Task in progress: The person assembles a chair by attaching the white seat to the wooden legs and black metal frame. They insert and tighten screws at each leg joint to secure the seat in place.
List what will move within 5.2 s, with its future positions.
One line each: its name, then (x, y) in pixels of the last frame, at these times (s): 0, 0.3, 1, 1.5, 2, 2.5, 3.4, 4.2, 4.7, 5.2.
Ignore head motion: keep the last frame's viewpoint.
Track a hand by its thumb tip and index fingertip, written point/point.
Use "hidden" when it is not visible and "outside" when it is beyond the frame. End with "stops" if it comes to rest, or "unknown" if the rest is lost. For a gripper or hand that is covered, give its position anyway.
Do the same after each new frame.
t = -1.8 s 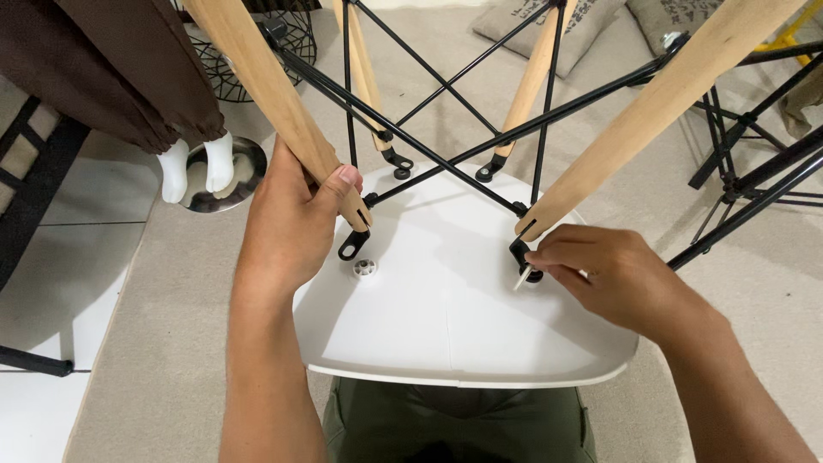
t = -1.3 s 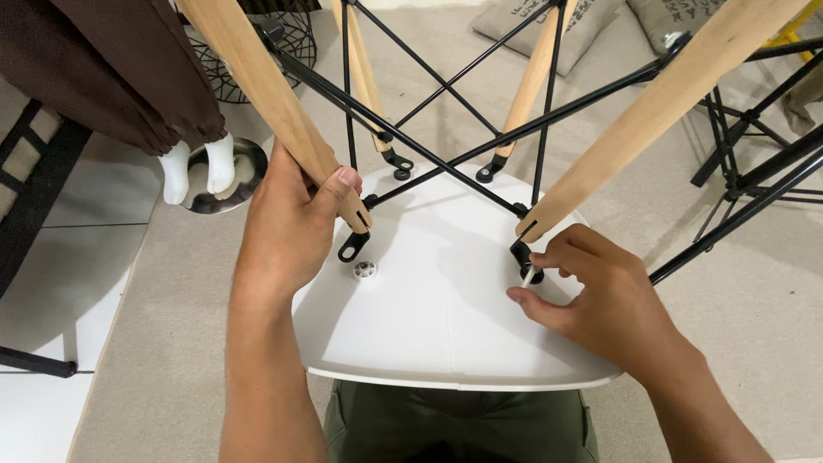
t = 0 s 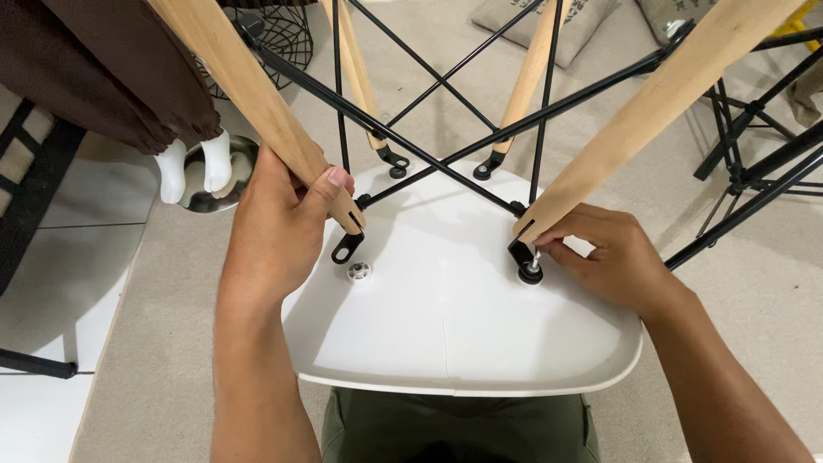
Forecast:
wooden chair legs with black metal frame: (440, 165) (439, 164) (440, 168) (440, 170) (454, 159) (457, 163) (465, 163) (461, 175) (453, 177) (464, 164)
silver Allen key: (536, 256) (542, 249) (537, 256) (541, 247) (568, 254) (556, 258) (560, 262) (551, 271) (552, 260) (601, 297)
left hand: (336, 165)/(325, 155) (336, 168)/(317, 144) (335, 171)/(322, 157) (336, 174)/(325, 167) (351, 164)/(314, 123) (352, 164)/(323, 140) (364, 165)/(331, 138) (360, 171)/(329, 138) (359, 175)/(339, 166) (364, 161)/(335, 139)
right hand: (545, 252)/(536, 238) (553, 247)/(551, 239) (546, 246)/(543, 236) (548, 241)/(551, 228) (571, 266)/(579, 260) (566, 269)/(568, 261) (570, 275)/(571, 265) (566, 259)/(551, 255) (558, 249)/(549, 234) (630, 308)/(628, 308)

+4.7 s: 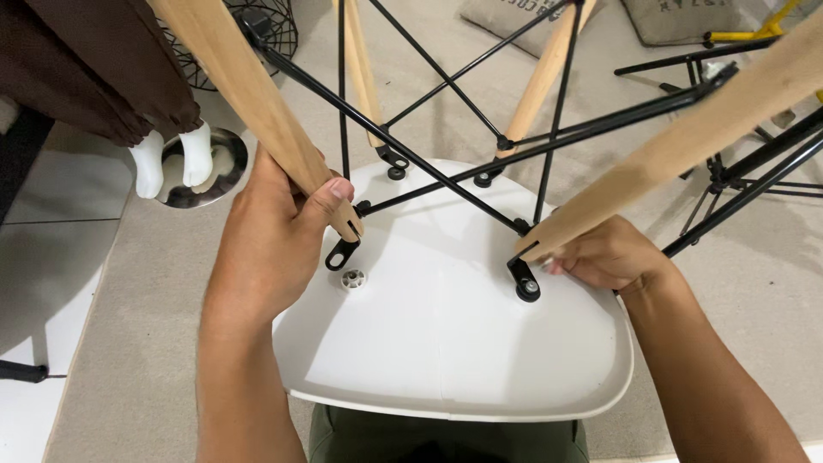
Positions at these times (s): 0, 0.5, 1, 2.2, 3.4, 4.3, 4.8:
wooden chair legs with black metal frame: (449, 180) (461, 166) (474, 163) (468, 158) (471, 172) (457, 166) (457, 162)
white plastic chair seat: (446, 302) (446, 302) (462, 301) (455, 283) (457, 290) (445, 285) (447, 282)
silver Allen key: (547, 262) (601, 305) (616, 247) (559, 237) (611, 239) (555, 245) (554, 253)
silver screw: (530, 287) (530, 287) (530, 287) (550, 244) (553, 261) (540, 252) (543, 250)
left hand: (346, 178)/(324, 167) (352, 163)/(319, 137) (372, 196)/(361, 183) (356, 189)/(345, 184) (357, 200)/(352, 198) (354, 225)/(353, 182) (355, 221)/(340, 151)
right hand: (554, 251)/(544, 235) (631, 318)/(629, 317) (639, 262)/(642, 254) (571, 254)/(561, 236) (627, 245)/(624, 237) (571, 259)/(573, 249) (565, 265)/(562, 250)

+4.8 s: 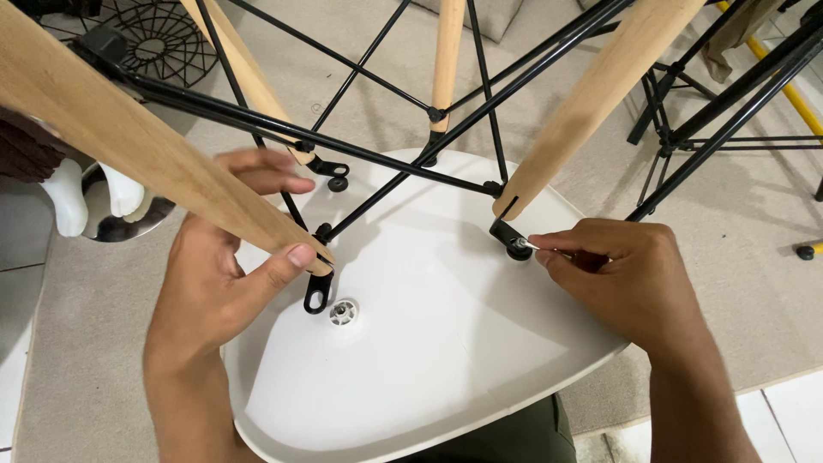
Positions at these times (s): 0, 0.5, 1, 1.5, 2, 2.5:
wooden chair legs with black metal frame: (413, 168) (410, 163) (411, 171) (412, 169) (413, 172) (402, 182)
left hand: (308, 250)/(281, 174) (336, 246)/(314, 233) (343, 255)/(319, 245) (343, 254)/(317, 243) (350, 259)/(319, 248) (340, 266)/(316, 247)
right hand: (545, 257)/(540, 242) (554, 246)/(549, 229) (555, 246)/(549, 227) (552, 248)/(544, 234) (553, 241)/(540, 231) (527, 233)/(513, 225)

